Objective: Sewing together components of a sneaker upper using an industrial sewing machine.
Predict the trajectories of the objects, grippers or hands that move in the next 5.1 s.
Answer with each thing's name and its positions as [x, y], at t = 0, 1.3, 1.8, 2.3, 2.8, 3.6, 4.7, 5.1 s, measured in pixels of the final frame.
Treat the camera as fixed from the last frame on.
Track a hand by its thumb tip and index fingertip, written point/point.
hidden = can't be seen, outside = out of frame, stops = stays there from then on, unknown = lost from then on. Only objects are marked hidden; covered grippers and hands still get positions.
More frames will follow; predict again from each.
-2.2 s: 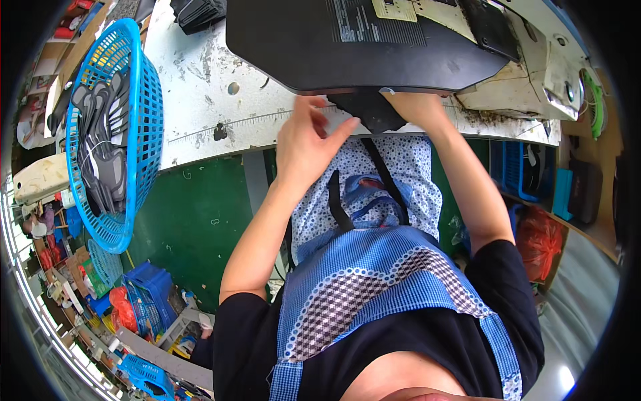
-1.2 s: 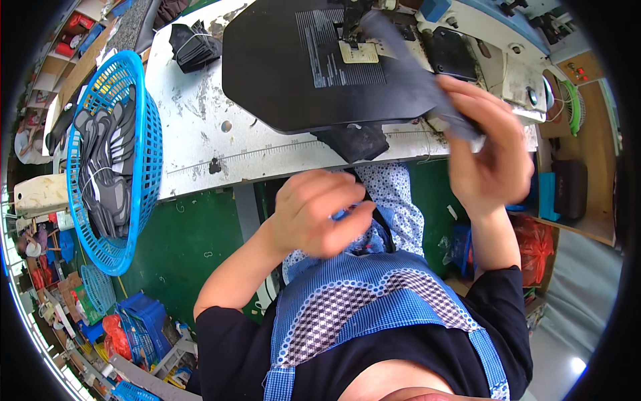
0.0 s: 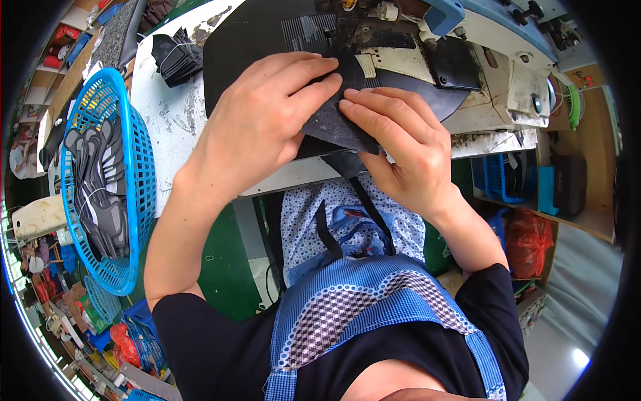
black fabric shoe piece: [335, 110] [334, 69] [317, 36] [212, 123] [203, 124] stops
black fabric shoe piece: [346, 163] [346, 163] [346, 163] [346, 163] [339, 165] [362, 166] [339, 103] [334, 75]
left hand: [284, 111]/[334, 75] [284, 70]/[324, 46] [271, 41]/[309, 20] [210, 134]/[207, 109] [322, 175]/[329, 164] [331, 142]/[356, 110] [278, 113]/[336, 84] [285, 92]/[331, 63]
right hand: [364, 144]/[347, 105] [359, 108]/[356, 90] [350, 103]/[352, 83] [361, 173]/[356, 165] [352, 170]/[353, 155] [394, 168]/[376, 137] [364, 136]/[350, 109] [367, 110]/[352, 87]

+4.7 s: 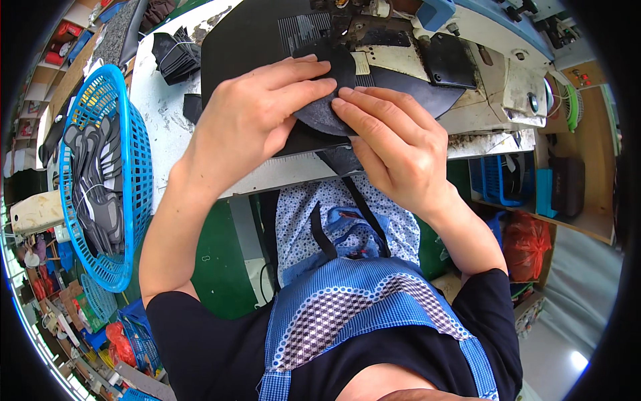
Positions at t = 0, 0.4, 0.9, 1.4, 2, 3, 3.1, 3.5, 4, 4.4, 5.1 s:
black fabric shoe piece: [329, 95] [325, 69] [321, 45] [250, 78] [194, 115] stops
black fabric shoe piece: [340, 160] [340, 160] [340, 160] [340, 160] [328, 154] [349, 121] [347, 114] [339, 99] [321, 95] [312, 82] [318, 50]
left hand: [273, 110]/[330, 82] [280, 89]/[326, 61] [280, 59]/[318, 36] [251, 24]/[270, 6] [292, 163]/[291, 150] [294, 130]/[337, 93] [290, 124]/[343, 90] [295, 100]/[343, 74] [271, 89]/[324, 72] [257, 86]/[314, 64] [275, 63]/[316, 43]
right hand: [358, 133]/[343, 105] [361, 107]/[345, 83] [347, 99]/[347, 77] [346, 97]/[350, 74] [335, 163]/[337, 143] [385, 137]/[362, 106] [379, 135]/[358, 98] [367, 125]/[351, 91] [354, 130]/[332, 91] [340, 117]/[329, 89] [347, 103]/[343, 83]

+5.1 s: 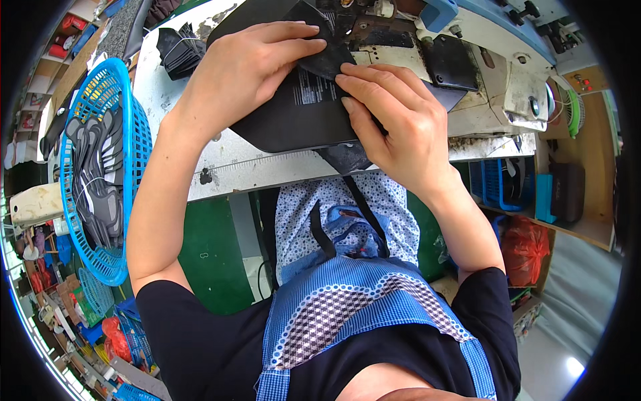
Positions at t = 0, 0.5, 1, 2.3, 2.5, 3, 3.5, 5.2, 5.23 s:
black fabric shoe piece: [322, 48] [308, 26] [200, 99] [200, 99] [200, 99] [200, 99] hidden hidden hidden
black fabric shoe piece: [344, 157] [344, 157] [332, 152] [352, 100] [342, 97] [325, 87] [319, 71] [200, 100] [200, 100]
left hand: [280, 61]/[320, 42] [269, 26]/[302, 10] [212, 123]/[210, 95] [295, 105]/[341, 78] [288, 100]/[335, 73] [268, 80]/[319, 68] [268, 77]/[316, 63] [331, 185]/[341, 171] [333, 184]/[343, 170]
right hand: [350, 102]/[346, 82] [339, 101]/[346, 73] [347, 174]/[350, 166] [373, 127]/[361, 94] [365, 123]/[353, 90] [350, 126]/[338, 97] [348, 110]/[338, 86] [354, 144]/[354, 136] [354, 143]/[354, 136]

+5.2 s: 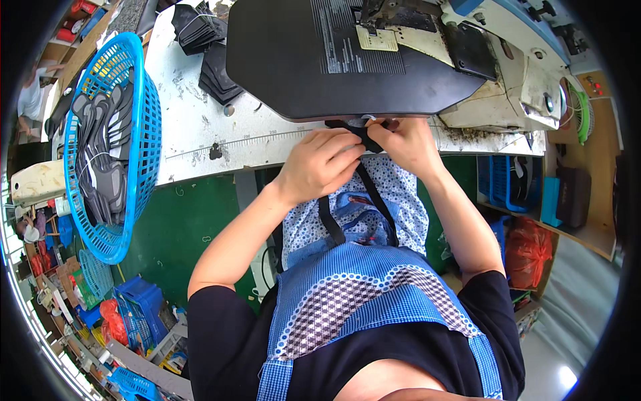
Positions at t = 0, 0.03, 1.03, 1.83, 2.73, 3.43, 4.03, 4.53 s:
black fabric shoe piece: [359, 133] [361, 133] [380, 76] [353, 64] [353, 16] [217, 70] stops
black fabric shoe piece: hidden hidden [366, 129] [366, 129] [366, 129] [366, 129] [368, 133] [386, 77]
left hand: [344, 165]/[356, 151] [347, 165]/[359, 150] [317, 85]/[359, 56] [298, 72]/[353, 47] [298, 23]/[338, 10] [203, 35]/[217, 13] [361, 163]/[367, 132] [329, 91]/[371, 58]
right hand: [371, 125]/[370, 118] [371, 124]/[371, 117] [401, 106]/[387, 69] [368, 108]/[362, 74] [366, 74]/[369, 54] [393, 141]/[395, 126] [390, 139]/[392, 133] [403, 120]/[388, 86]

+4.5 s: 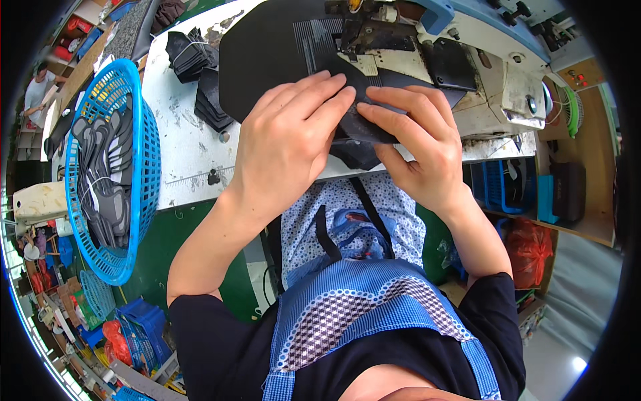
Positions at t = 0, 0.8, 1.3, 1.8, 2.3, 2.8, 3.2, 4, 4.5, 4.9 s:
black fabric shoe piece: [361, 110] [336, 94] [330, 73] [333, 47] [305, 30] [207, 94] stops
black fabric shoe piece: [356, 155] [356, 155] [356, 155] [356, 155] [356, 155] [349, 153] [359, 155] [356, 110] [349, 91] [338, 93]
left hand: [315, 121]/[351, 86] [283, 90]/[329, 74] [278, 75]/[326, 59] [283, 53]/[323, 38] [259, 24]/[286, 8] [269, 128]/[260, 100] [363, 174]/[361, 153] [295, 134]/[344, 92] [299, 114]/[340, 79] [287, 106]/[332, 77]
right hand: [386, 142]/[368, 112] [360, 133]/[341, 98] [356, 110]/[344, 86] [354, 99]/[351, 82] [358, 104]/[359, 84] [367, 154]/[366, 142] [382, 169]/[378, 161] [381, 135]/[372, 112] [370, 126]/[360, 93] [358, 136]/[349, 100]

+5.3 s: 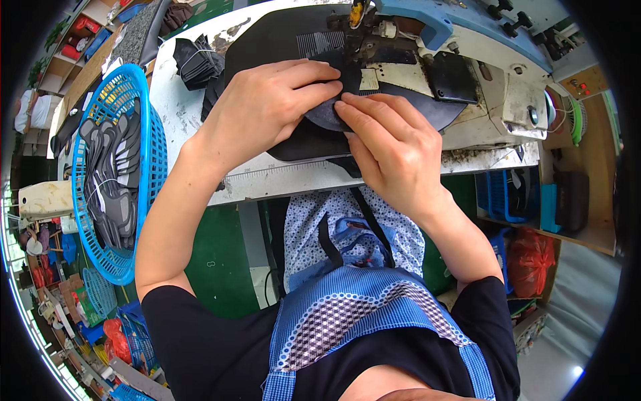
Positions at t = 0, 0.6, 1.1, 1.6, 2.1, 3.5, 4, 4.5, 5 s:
black fabric shoe piece: [333, 100] [335, 72] [326, 51] [221, 119] [213, 100] [213, 100] [213, 100] [213, 100] hidden
black fabric shoe piece: [347, 166] [347, 166] [347, 166] [347, 166] [364, 166] [353, 111] [334, 107] [328, 82] [331, 59]
left hand: [288, 106]/[335, 85] [299, 92]/[338, 72] [286, 62]/[321, 47] [215, 86]/[227, 66] [348, 185]/[355, 164] [303, 113]/[352, 87] [294, 103]/[336, 89] [281, 96]/[328, 79] [292, 73]/[329, 59]
right hand: [355, 132]/[342, 105] [358, 123]/[358, 101] [343, 116]/[348, 91] [384, 163]/[385, 154] [369, 159]/[372, 138] [372, 137]/[361, 102] [356, 142]/[345, 110] [351, 124]/[341, 101] [356, 115]/[355, 97]

